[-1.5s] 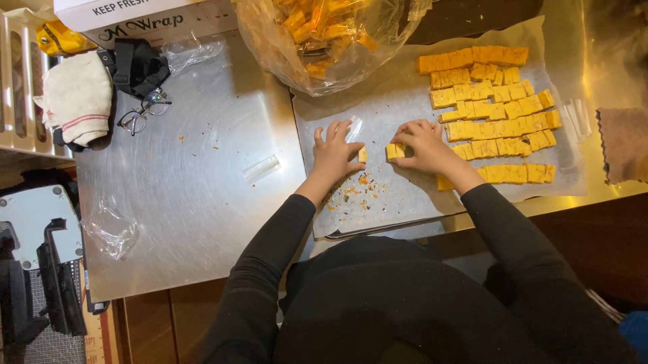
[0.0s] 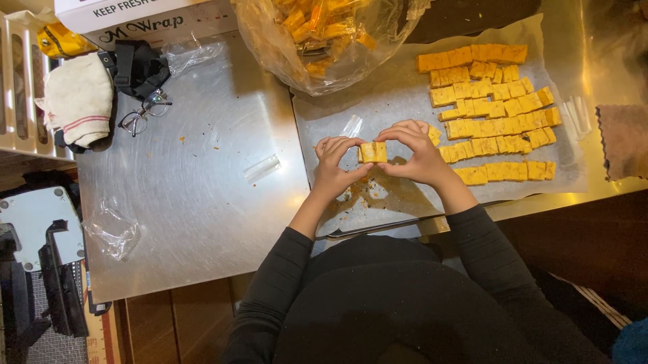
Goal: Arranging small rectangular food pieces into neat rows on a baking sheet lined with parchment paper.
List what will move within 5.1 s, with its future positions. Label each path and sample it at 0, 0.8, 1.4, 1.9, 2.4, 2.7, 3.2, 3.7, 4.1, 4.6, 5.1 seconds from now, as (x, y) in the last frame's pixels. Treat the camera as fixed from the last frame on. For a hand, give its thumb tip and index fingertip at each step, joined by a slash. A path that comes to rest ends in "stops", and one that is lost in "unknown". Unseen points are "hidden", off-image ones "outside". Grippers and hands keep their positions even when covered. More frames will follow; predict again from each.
small thin yellow food piece: hidden hidden (362, 154) (362, 154) (362, 154) (362, 154) (358, 154) (361, 144) (361, 146) (363, 144) (383, 137)
thick yellow food piece: (368, 153) (357, 151) (337, 157) (339, 157) (337, 159) (337, 159) (340, 162) (337, 161) (335, 159) (336, 159) (343, 158)
small rectangular yellow food piece: (381, 152) (386, 148) (397, 150) (394, 147) (390, 136) (395, 146) stops
left hand: (370, 165)/(363, 143) (359, 163)/(350, 143) (342, 168)/(332, 149) (344, 168)/(333, 150) (344, 169)/(333, 151) (343, 169)/(332, 151) (347, 171)/(336, 153) (342, 171)/(332, 154) (341, 169)/(330, 152) (342, 169)/(330, 151) (349, 170)/(339, 152)
right hand: (377, 166)/(378, 144) (385, 160)/(386, 138) (397, 163)/(398, 142) (393, 160)/(398, 143) (389, 145)/(393, 128) (400, 154)/(405, 132) (358, 169)/(358, 145) (362, 158)/(365, 145) (365, 153)/(363, 140) (363, 155)/(362, 132) (379, 130)/(376, 105)

